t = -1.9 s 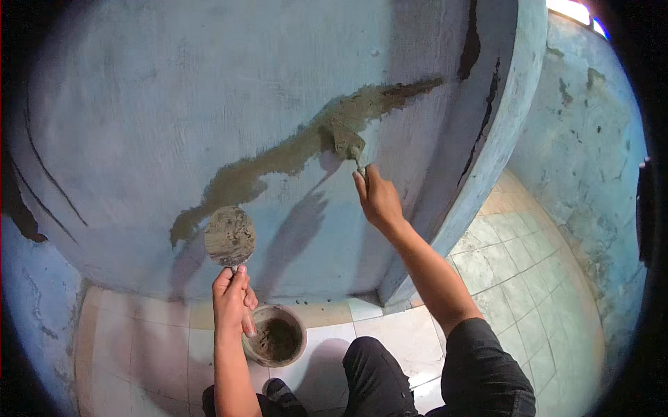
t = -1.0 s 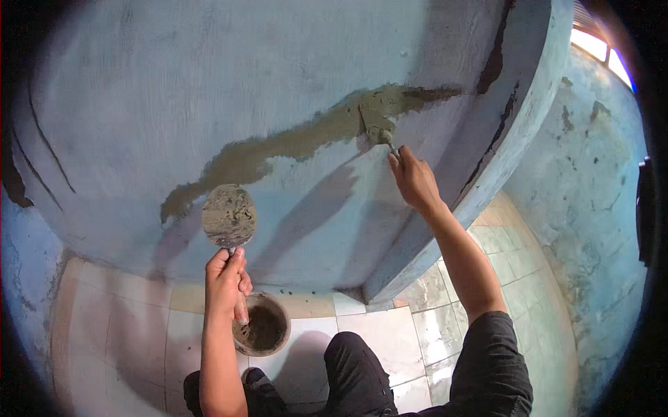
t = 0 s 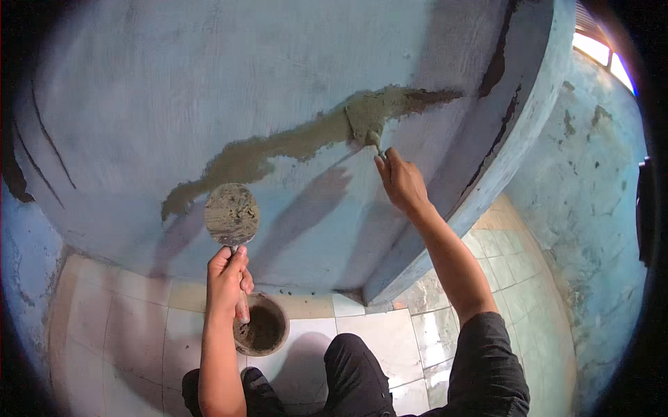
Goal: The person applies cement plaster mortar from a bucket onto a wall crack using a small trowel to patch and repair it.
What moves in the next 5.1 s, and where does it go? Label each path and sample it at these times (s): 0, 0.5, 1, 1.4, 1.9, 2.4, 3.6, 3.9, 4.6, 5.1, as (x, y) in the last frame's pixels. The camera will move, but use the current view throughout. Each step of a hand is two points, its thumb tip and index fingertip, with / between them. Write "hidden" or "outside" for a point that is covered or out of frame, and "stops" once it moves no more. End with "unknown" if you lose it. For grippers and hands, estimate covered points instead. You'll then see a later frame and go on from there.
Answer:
small pointed trowel with wooden handle: (368, 130) (395, 121) (375, 128) (395, 117) (389, 129) (385, 119) (367, 120) (371, 178) (305, 273) (301, 276)
round-bladed trowel: (232, 219) (231, 218) (232, 218) (234, 216) (232, 218) (234, 217) (230, 218) (237, 219) (277, 241) (291, 251)
left hand: (243, 247)/(239, 265) (242, 246)/(236, 266) (243, 247)/(239, 265) (243, 247)/(239, 264) (242, 248)/(239, 265) (243, 248)/(240, 266) (241, 247)/(234, 266) (246, 251)/(243, 267) (272, 278)/(271, 278) (273, 289)/(279, 282)
right hand: (380, 160)/(391, 163) (398, 150)/(409, 155) (380, 153)/(388, 161) (392, 145)/(399, 154) (392, 152)/(399, 161) (381, 148)/(387, 160) (378, 149)/(390, 155) (374, 201)/(374, 213) (330, 288)/(321, 297) (323, 285)/(314, 299)

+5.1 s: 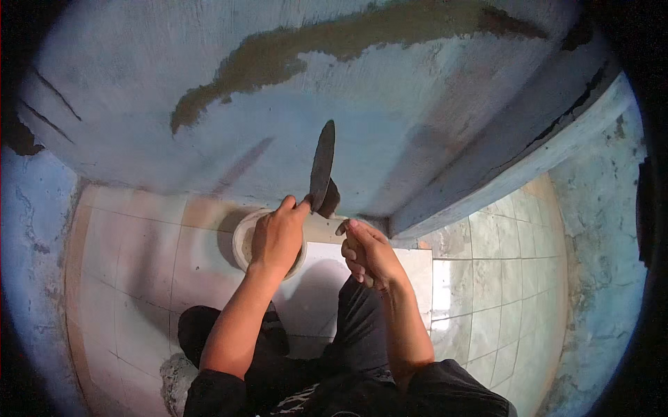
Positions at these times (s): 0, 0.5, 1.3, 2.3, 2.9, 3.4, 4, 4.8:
small pointed trowel with wooden handle: (331, 203) (416, 127) (492, 43) (477, 40) (456, 45) (383, 22) (416, 31) outside
round-bladed trowel: (323, 170) (300, 178) (303, 163) (305, 161) (300, 161) (255, 189) (188, 172) (242, 136)
left hand: (295, 215)/(303, 206) (293, 213)/(293, 211) (296, 200)/(281, 211) (296, 200)/(285, 210) (294, 198)/(281, 210) (243, 228)/(242, 236) (164, 200)/(168, 208) (177, 152)/(166, 158)
right hand: (356, 218)/(342, 233) (432, 164)/(409, 169) (479, 63)/(472, 73) (463, 70)/(468, 81) (443, 74)/(447, 86) (374, 30)/(366, 42) (400, 32)/(371, 34) (388, 2)/(353, 18)

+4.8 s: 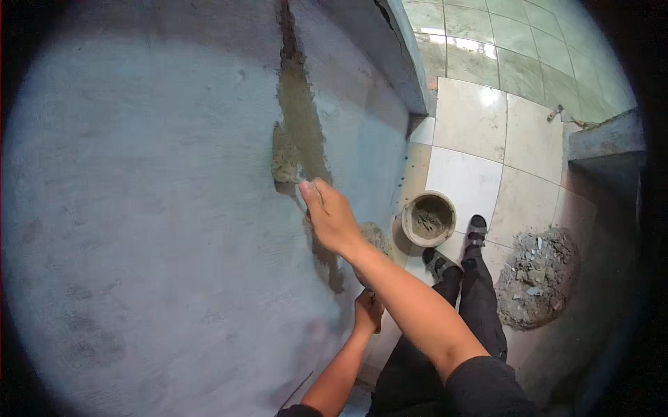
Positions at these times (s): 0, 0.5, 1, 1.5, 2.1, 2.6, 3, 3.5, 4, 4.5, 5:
small pointed trowel with wooden handle: (285, 167) (319, 162) (318, 156) (328, 162) (289, 178) (296, 172) (320, 211) (422, 221) (399, 238) (375, 198) (305, 139)
round-bladed trowel: (374, 248) (384, 271) (374, 267) (400, 244) (382, 238) (382, 238) (385, 225) (368, 217) (381, 227) hidden hidden
left hand: (384, 291)/(384, 297) (393, 295)/(394, 297) (389, 286)/(390, 291) (402, 298)/(399, 290) (392, 295)/(390, 282) (394, 295)/(390, 284) (401, 278)/(395, 268) (379, 260)/(380, 254) (383, 267)/(385, 262) (387, 279)/(391, 274) (389, 284)/(395, 279)
right hand: (312, 178)/(318, 195) (330, 176)/(338, 196) (334, 170)/(342, 188) (334, 186)/(341, 202) (313, 194)/(323, 215) (318, 189)/(327, 214) (351, 227)/(364, 235) (448, 239)/(452, 239) (427, 246)/(422, 266) (398, 213)/(382, 237) (323, 160)/(329, 172)

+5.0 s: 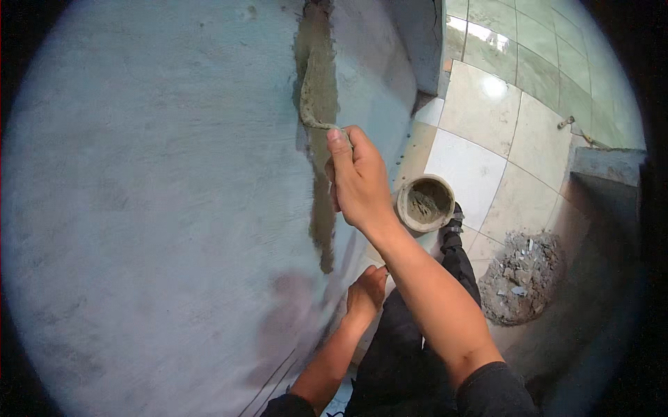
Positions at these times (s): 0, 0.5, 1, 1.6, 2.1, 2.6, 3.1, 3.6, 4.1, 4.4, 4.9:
small pointed trowel with wooden handle: (310, 107) (326, 108) (325, 110) (306, 116) (324, 110) (338, 97) (297, 144) (309, 150) (296, 155) (291, 122) (293, 150)
round-bladed trowel: hidden hidden hidden (397, 224) (394, 251) (394, 242) (393, 235) (393, 235) (389, 227) stops
left hand: (382, 276)/(388, 270) (385, 277)/(390, 273) (385, 279)/(388, 273) (388, 281)/(387, 272) (389, 272)/(390, 269) (388, 273)/(389, 272) (393, 284)/(389, 274) (390, 282)/(386, 272) (384, 276)/(383, 269) (394, 279)/(392, 270) (390, 285)/(387, 272)
right hand: (331, 136)/(335, 151) (342, 139)/(352, 150) (337, 144)/(349, 153) (317, 152)/(330, 157) (349, 142)/(351, 146) (350, 121)/(353, 140) (325, 161)/(332, 174) (326, 173)/(332, 183) (327, 165)/(335, 178) (329, 149)/(336, 159) (317, 170)/(325, 177)

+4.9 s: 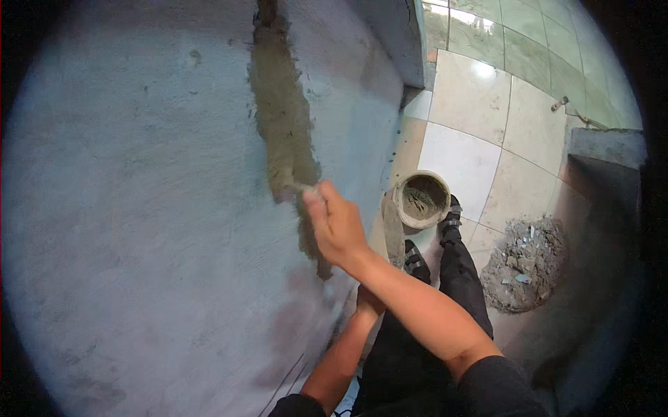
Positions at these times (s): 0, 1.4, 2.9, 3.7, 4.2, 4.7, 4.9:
small pointed trowel with wooden handle: (282, 172) (310, 156) (312, 175) (300, 136) (314, 128) (388, 216) (439, 291)
round-bladed trowel: (394, 231) (400, 226) (392, 234) (382, 241) (391, 237) (367, 244) (343, 263)
left hand: (394, 288)/(391, 275) (401, 278)/(397, 270) (391, 283)/(388, 277) (384, 290)/(379, 285) (392, 293)/(387, 281) (367, 293)/(368, 291) (352, 328)/(354, 324)
right hand: (307, 191)/(317, 195) (323, 182)/(334, 194) (324, 194)/(321, 218) (312, 157)/(299, 179) (316, 153)/(315, 175) (424, 230)/(407, 261) (474, 310)/(444, 345)

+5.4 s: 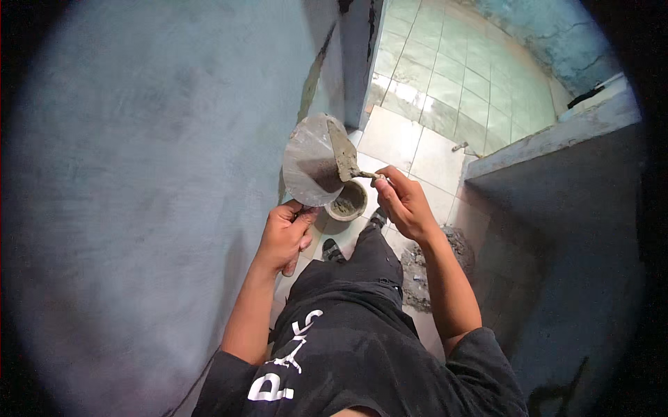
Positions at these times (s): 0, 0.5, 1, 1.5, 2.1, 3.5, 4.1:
small pointed trowel with wooden handle: (347, 162) (379, 180) (374, 136) (391, 157) (397, 135) (354, 139) (304, 112)
round-bladed trowel: (313, 167) (301, 155) (320, 159) (307, 142) (324, 148) (328, 169) (315, 209)
left hand: (316, 210)/(322, 209) (307, 199)/(310, 208) (316, 199)/(319, 205) (308, 189)/(317, 194) (308, 208)/(321, 196) (325, 199)/(325, 196) (316, 221)/(313, 226)
right hand: (377, 183)/(375, 185) (400, 204)/(403, 202) (362, 176)/(368, 162) (387, 186)/(392, 177) (426, 152)/(425, 138) (372, 157)/(363, 164) (305, 127)/(301, 129)

